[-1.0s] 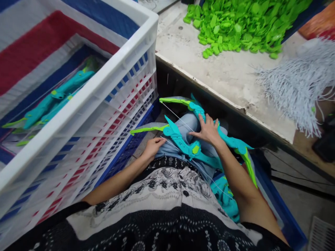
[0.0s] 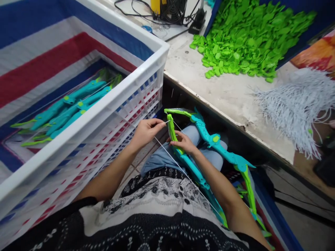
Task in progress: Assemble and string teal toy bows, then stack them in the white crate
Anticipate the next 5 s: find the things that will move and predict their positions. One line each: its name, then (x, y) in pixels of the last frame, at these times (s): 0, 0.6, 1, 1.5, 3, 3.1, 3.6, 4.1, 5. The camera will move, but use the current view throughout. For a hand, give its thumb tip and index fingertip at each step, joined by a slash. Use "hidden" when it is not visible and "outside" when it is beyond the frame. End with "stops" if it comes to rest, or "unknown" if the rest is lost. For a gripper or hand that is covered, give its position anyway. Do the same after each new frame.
teal and green toy bow: (194, 171) (194, 170) (193, 170) (195, 169) (205, 171) (205, 171) (206, 170) (210, 172) (213, 177)
white bowstring: (184, 174) (187, 172) (185, 170) (183, 169) (200, 176) (201, 176) (204, 176) (199, 170) (210, 162)
left hand: (165, 125)/(166, 126) (170, 121)/(169, 123) (170, 120)/(167, 118) (170, 121)/(170, 120) (180, 110)/(175, 113) (179, 109)/(175, 112) (179, 106)/(176, 109) (184, 112)/(182, 111) (181, 140)/(188, 132)
right hand: (171, 144)/(169, 133) (170, 144)/(169, 133) (171, 131)/(171, 121) (187, 100)/(188, 105) (178, 112)/(174, 106) (177, 112)/(174, 108) (179, 108)/(175, 108) (183, 109)/(179, 112) (210, 136)/(213, 131)

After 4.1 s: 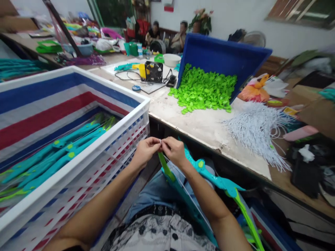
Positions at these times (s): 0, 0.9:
teal and green toy bow: (183, 195) (196, 204)
white bowstring: (186, 200) (200, 190)
left hand: (163, 143)/(162, 143) (164, 169)/(169, 160)
right hand: (162, 142)/(160, 144) (194, 162)/(196, 156)

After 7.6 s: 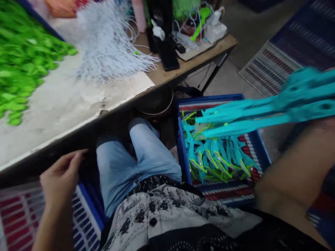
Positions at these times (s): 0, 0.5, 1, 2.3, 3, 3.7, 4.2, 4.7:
bunch of teal toy bows: hidden (120, 146) (137, 172) stops
teal and green toy bow: hidden hidden (108, 155) (122, 148) (115, 149) (108, 149) (92, 158) (106, 151)
handful of green plastic caps: hidden hidden hidden hidden hidden hidden outside (41, 111)
left hand: (80, 157)/(83, 147) outside (122, 148)/(117, 137) (138, 122)/(136, 114) (63, 200)/(89, 195) (43, 192)/(49, 201) (43, 180)/(47, 171) (115, 157)/(108, 142)

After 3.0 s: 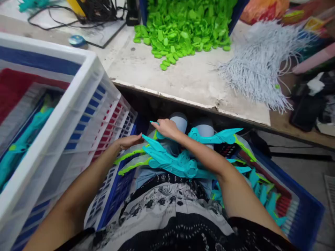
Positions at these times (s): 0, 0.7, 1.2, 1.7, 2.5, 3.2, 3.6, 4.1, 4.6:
teal and green toy bow: (193, 136) (193, 133) (183, 129) (181, 129) (181, 128) (190, 129) stops
handful of green plastic caps: hidden hidden (176, 56) (185, 76) (198, 77) stops
small green plastic cap: hidden hidden hidden hidden (204, 91) (201, 112) (191, 128) (190, 130) hidden
left hand: (145, 135)/(150, 144) (145, 120)/(139, 126) (154, 115)/(154, 109) (183, 139)/(187, 124) (184, 128)/(183, 116) (195, 120)/(191, 123) (197, 121)/(192, 125) (194, 125)/(192, 125) (187, 131)/(193, 122)
right hand: (152, 123)/(158, 125) (157, 109)/(162, 112) (171, 60)/(173, 55) (180, 76)/(181, 70) (205, 91)/(201, 88) (200, 115)/(198, 110) (191, 131)/(189, 130) (189, 132)/(192, 120) (189, 96)/(188, 92)

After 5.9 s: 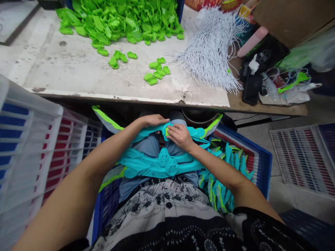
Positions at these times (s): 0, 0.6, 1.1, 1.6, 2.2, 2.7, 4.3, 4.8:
teal and green toy bow: (167, 132) (167, 131) (167, 130) (166, 130) (157, 124) (159, 125) stops
small green plastic cap: (167, 132) (167, 133) (166, 132) (166, 132) (157, 121) hidden (158, 123) (159, 120)
white bowstring: hidden hidden hidden hidden (217, 82) (222, 119) hidden (177, 156)
left hand: (172, 122)/(165, 129) (169, 132)/(163, 129) (169, 133)/(162, 129) (169, 133)/(165, 128) (154, 129)/(163, 123) (166, 137)/(170, 130) unknown
right hand: (167, 136)/(165, 132) (165, 135)/(168, 120) (165, 137)/(168, 119) (164, 136)/(166, 118) (216, 86)/(214, 88) (223, 133)/(223, 132) (220, 137)/(224, 128) (145, 132)/(137, 125)

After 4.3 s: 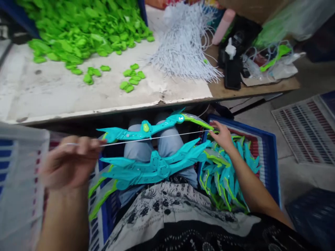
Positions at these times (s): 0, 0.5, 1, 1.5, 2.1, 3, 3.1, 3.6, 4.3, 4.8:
teal and green toy bow: (146, 130) (145, 129) (152, 127) (151, 127) (153, 127) (128, 138) (129, 141) (131, 146) (140, 141) (136, 142)
white bowstring: hidden (152, 159) (134, 146) (134, 142) (131, 143) (122, 147) (121, 150) (123, 152) (155, 134) (152, 133)
right hand: (209, 129)/(212, 120) (132, 139)/(122, 134) (139, 134)/(133, 128) (138, 134)/(133, 128) (140, 134)/(133, 128) (65, 132)/(63, 130) (54, 136)/(59, 137) (45, 95)/(58, 102) (47, 145)/(52, 148) (38, 142)/(26, 145)

